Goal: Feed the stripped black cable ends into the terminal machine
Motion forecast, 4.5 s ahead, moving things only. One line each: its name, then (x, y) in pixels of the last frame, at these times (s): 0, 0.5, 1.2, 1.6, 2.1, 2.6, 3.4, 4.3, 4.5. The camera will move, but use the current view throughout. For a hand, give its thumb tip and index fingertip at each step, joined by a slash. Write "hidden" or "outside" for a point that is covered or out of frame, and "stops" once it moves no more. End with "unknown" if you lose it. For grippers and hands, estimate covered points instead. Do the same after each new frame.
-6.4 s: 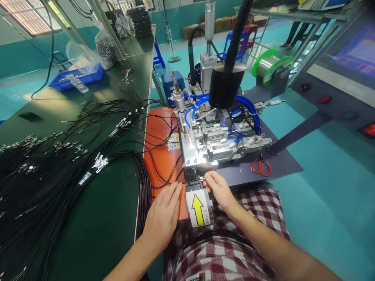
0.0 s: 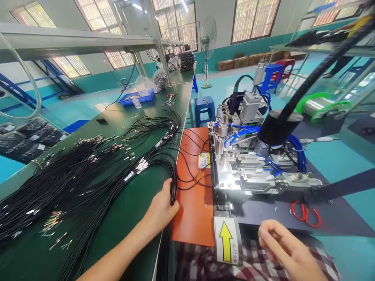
black cable with stripped end: hidden hidden (207, 213) (227, 227) (238, 225) (242, 211) stops
left hand: (179, 203)/(174, 181) (189, 175)/(181, 164) (187, 175)/(181, 163) (219, 225)/(219, 228) (238, 230)/(237, 234) (242, 215)/(247, 209) (242, 215)/(241, 209) (241, 211)/(236, 218) (241, 211)/(236, 217)

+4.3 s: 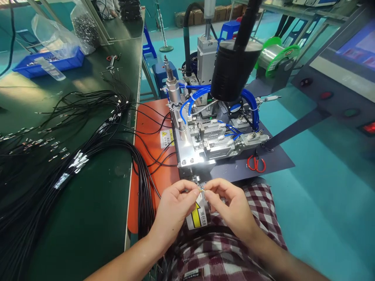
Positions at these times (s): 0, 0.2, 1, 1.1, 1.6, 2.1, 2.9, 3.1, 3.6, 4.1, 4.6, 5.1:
black cable with stripped end: (201, 190) (201, 189) (202, 190) (201, 190) (203, 189) (201, 191) (203, 191) (203, 190) (200, 187) (198, 177) stops
left hand: (202, 188)/(199, 195) (202, 188)/(199, 194) (203, 190)/(200, 194) (201, 188)/(198, 193) (203, 189)/(202, 190) (201, 188)/(200, 196) (203, 191)/(201, 195) (204, 191)/(200, 194) (195, 190)/(197, 191) (191, 185)/(199, 181) stops
right hand: (205, 191)/(205, 193) (202, 191)/(205, 195) (203, 192)/(205, 199) (203, 192)/(205, 200) (204, 191)/(205, 198) (204, 192)/(206, 199) (204, 190)/(207, 198) (202, 190)/(206, 198) (201, 182)/(206, 189) (200, 174)/(204, 182) stops

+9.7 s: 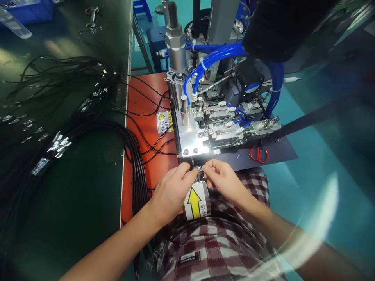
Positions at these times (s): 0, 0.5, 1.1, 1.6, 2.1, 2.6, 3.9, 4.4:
left hand: (191, 178)/(197, 174) (191, 177)/(197, 173) (190, 178)/(197, 173) (190, 177)/(196, 173) (191, 178)/(197, 173) (188, 176)/(196, 171) (189, 175)/(198, 170) (182, 178)/(194, 169)
right hand: (201, 166)/(205, 173) (204, 166)/(204, 170) (204, 165)/(205, 171) (198, 165)/(200, 170) (202, 165)/(203, 170) (200, 172)/(200, 180) (202, 163)/(203, 171) (201, 161)/(204, 173)

